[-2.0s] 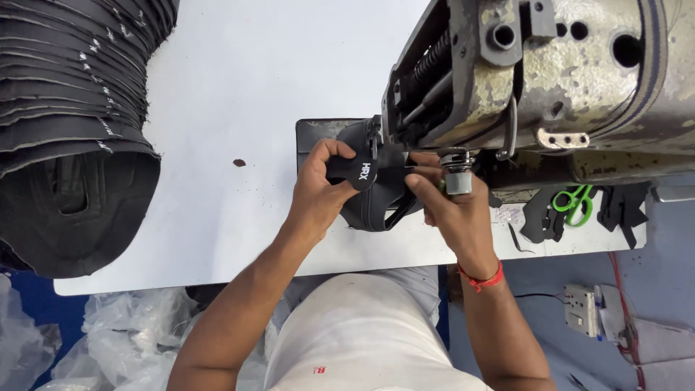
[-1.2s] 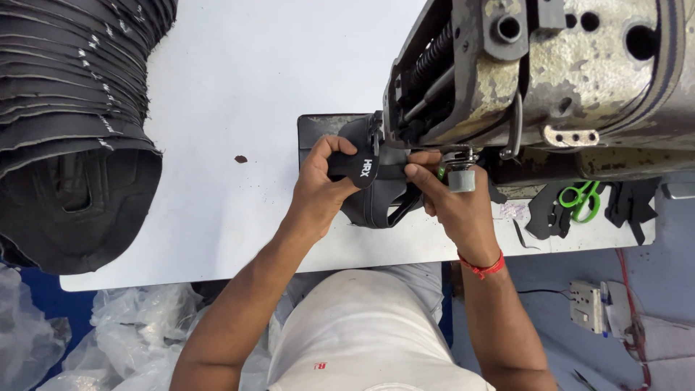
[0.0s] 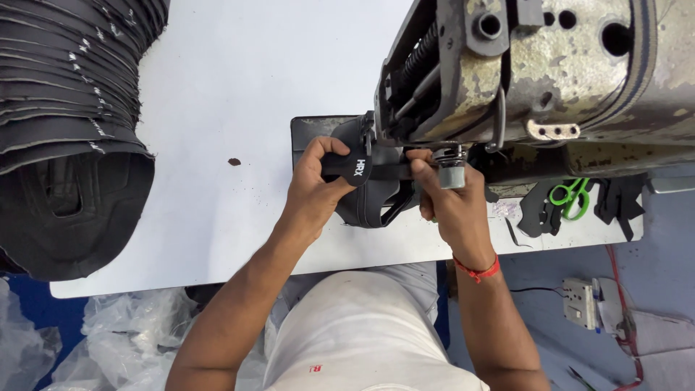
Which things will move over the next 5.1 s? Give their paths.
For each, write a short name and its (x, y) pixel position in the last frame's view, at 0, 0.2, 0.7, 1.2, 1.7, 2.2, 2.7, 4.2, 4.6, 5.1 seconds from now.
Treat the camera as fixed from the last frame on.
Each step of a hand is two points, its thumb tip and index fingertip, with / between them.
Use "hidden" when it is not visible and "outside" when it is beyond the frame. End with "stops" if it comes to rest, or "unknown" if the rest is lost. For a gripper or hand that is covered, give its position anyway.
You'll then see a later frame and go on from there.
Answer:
black HRX shoe upper: (366, 177) (367, 178) (367, 178) (361, 175) (359, 172) (359, 164) (358, 158) (357, 152) (358, 147) (350, 126)
green-handled thread snips: (434, 174) (433, 174) (432, 173) (426, 175) (426, 176) (428, 166) hidden (418, 212) (411, 206) (402, 199)
left hand: (363, 174)/(349, 153) (364, 173)/(349, 154) (365, 173)/(348, 153) (326, 159)/(332, 145) (360, 166)/(358, 164) (357, 157)/(358, 141) (356, 147)/(359, 134) (362, 173)/(356, 129) (361, 169)/(352, 118) (360, 146)/(349, 102)
right hand: (416, 163)/(410, 158) (428, 163)/(419, 159) (403, 166)/(403, 157) (391, 170)/(400, 156) (387, 171)/(393, 159) (389, 162)/(394, 158) (388, 146)/(393, 151) (385, 205)/(392, 179) (374, 209)/(381, 186) (385, 185)/(385, 154)

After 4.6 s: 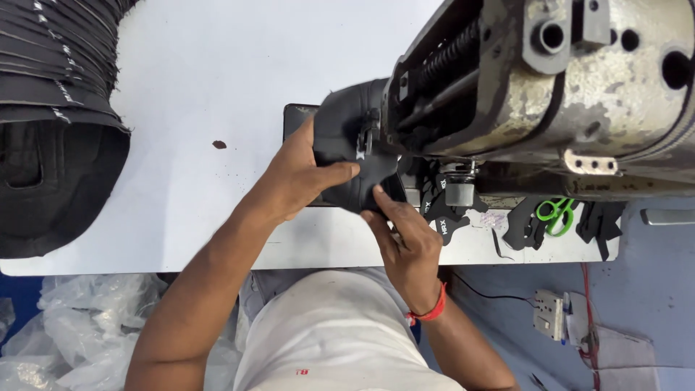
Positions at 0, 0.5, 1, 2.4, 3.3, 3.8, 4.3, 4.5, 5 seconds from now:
black HRX shoe upper: (356, 146) (351, 124) (343, 121) (354, 149) (355, 147) (359, 151) (358, 144) (359, 139) (359, 127)
green-handled thread snips: (406, 212) (397, 204) (413, 193) (398, 212) (393, 199) (399, 193) (405, 187) (404, 183) (399, 189)
left hand: (357, 170)/(352, 114) (358, 145)/(350, 97) (356, 143)/(330, 106) (333, 157)/(335, 131) (361, 159)/(362, 125) (357, 170)/(353, 125) (359, 169)/(350, 119) (361, 159)/(348, 108) (362, 126)/(373, 83)
right hand: (366, 212)/(376, 189) (380, 188)/(384, 156) (389, 172)/(389, 149) (390, 187)/(384, 162) (401, 179)/(388, 153) (404, 170)/(391, 151) (409, 163)/(392, 141) (411, 155)/(396, 141) (409, 163)/(398, 144)

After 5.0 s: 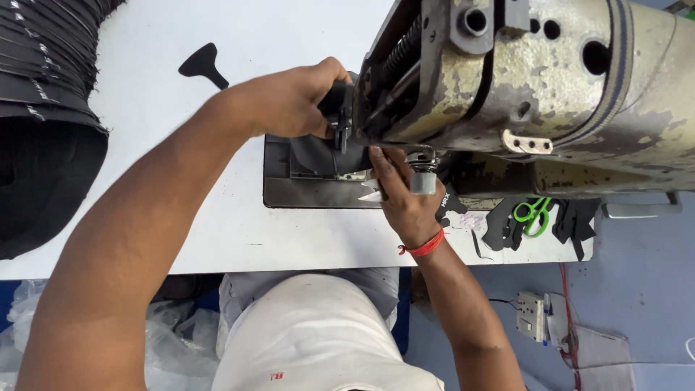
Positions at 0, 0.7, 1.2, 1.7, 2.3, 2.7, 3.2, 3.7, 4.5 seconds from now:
black HRX shoe upper: (331, 130) (343, 97) (327, 97) (308, 97) stops
black T-shaped HRX patch: (202, 63) (202, 63) (202, 63) (202, 63) (214, 124) (297, 239) (321, 244) (322, 223) hidden
green-handled thread snips: (374, 191) (388, 202) (385, 235) (383, 259) (383, 259) (355, 251) (356, 246) (348, 234) (386, 210)
left hand: (337, 130)/(346, 87) (342, 103)/(349, 53) (326, 60)/(310, 81) (175, 58)/(169, 44) (231, 136)/(210, 120) (289, 259)/(311, 235) (304, 274)/(327, 237) (303, 248)/(317, 219) (319, 223)/(327, 216)
right hand: (384, 166)/(371, 147) (363, 182)/(377, 177) (413, 148)/(421, 156) (367, 258)/(364, 252) (361, 256)/(359, 252) (332, 251)/(318, 252) (325, 257)/(328, 256) (318, 244)/(323, 238) (363, 195)/(371, 189)

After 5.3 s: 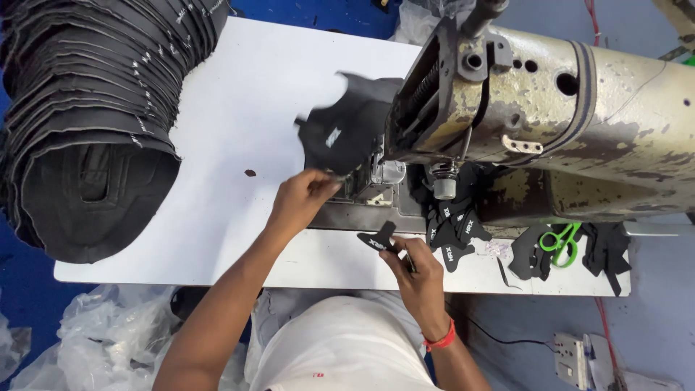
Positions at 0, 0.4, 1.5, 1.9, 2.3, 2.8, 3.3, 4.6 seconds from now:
black shoe upper with pull strap: (98, 198) (98, 198) (98, 198) (98, 198) (98, 198) (98, 198) (113, 215) (355, 315)
black T-shaped HRX patch: (380, 240) (357, 253) (355, 253) (367, 259) (366, 261) (350, 256) (347, 255) (430, 307)
green-handled thread snips: (408, 262) (385, 265) (385, 259) (400, 262) (398, 263) (381, 260) (376, 260) (462, 295)
left hand: (337, 185)/(329, 182) (288, 211)/(275, 187) (300, 166)/(305, 173) (297, 168)/(309, 177) (312, 177)/(314, 182) (160, 202)/(130, 194) (94, 257)/(37, 270) (315, 339)/(324, 312)
right hand: (383, 253)/(393, 241) (366, 259)/(368, 255) (364, 258)/(362, 259) (379, 263)/(378, 264) (376, 263)/(375, 266) (360, 262)/(358, 260) (355, 260)/(353, 260) (433, 299)/(428, 295)

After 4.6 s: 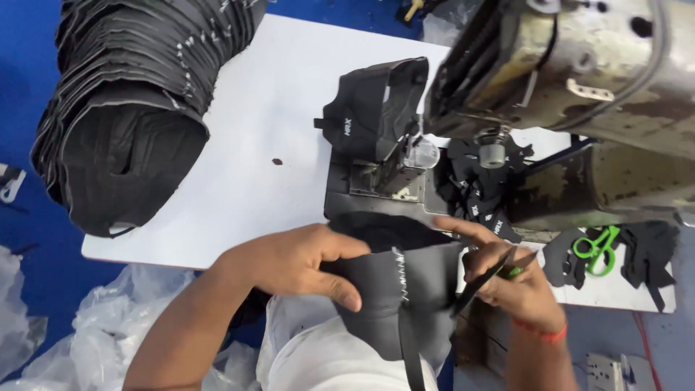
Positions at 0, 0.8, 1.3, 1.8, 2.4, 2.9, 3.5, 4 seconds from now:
black shoe upper with pull strap: (396, 288) (426, 242) (427, 248) (426, 248) (417, 252) (420, 258) stops
black T-shaped HRX patch: (480, 280) (493, 262) (449, 261) (449, 262) (445, 263) (444, 261) (440, 258) (438, 260)
green-handled thread snips: (517, 266) (566, 290) (502, 280) (506, 275) (495, 248) (495, 242) stops
left hand: (359, 301)/(365, 279) (438, 242)/(430, 216) (442, 245)/(443, 228) (453, 250)/(442, 234) (445, 251)/(433, 238) (445, 245)/(430, 237) (439, 247)/(423, 238) (438, 248)/(426, 240)
right hand: (483, 271)/(477, 268) (517, 274)/(523, 263) (463, 268)/(471, 261) (464, 267)/(471, 262) (463, 268)/(469, 235) (459, 266)/(473, 235) (459, 265)/(474, 227) (459, 266)/(477, 235)

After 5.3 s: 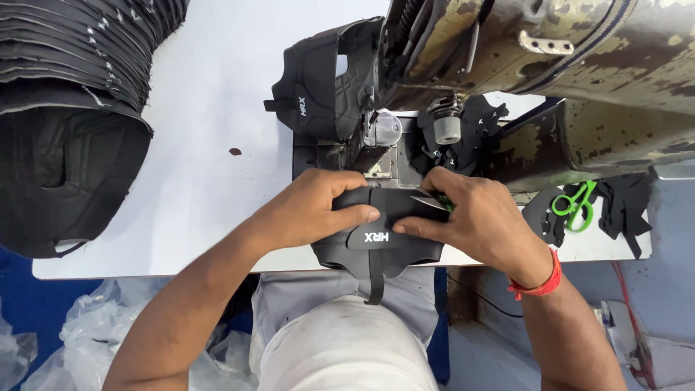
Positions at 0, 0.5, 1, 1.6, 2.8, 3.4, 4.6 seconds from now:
black shoe upper with pull strap: (377, 228) (369, 210) (359, 183) (357, 174) (355, 172) (360, 162) (348, 164)
black T-shaped HRX patch: (380, 227) (372, 205) (361, 174) (359, 165) (349, 160) (349, 145) (345, 135)
green-handled thread snips: (437, 202) (427, 175) hidden hidden hidden hidden hidden
left hand: (375, 216)/(366, 209) (365, 186)/(358, 192) (351, 152)/(353, 158) (352, 146)/(357, 151) (351, 163)/(323, 130) (349, 144)/(323, 94) (350, 149)/(349, 100)
right hand: (401, 231)/(431, 194) (393, 209)/(421, 168) (404, 179)/(386, 167) (395, 168)/(379, 152) (377, 166)/(394, 150) (371, 162)/(379, 141) (386, 164)/(391, 157)

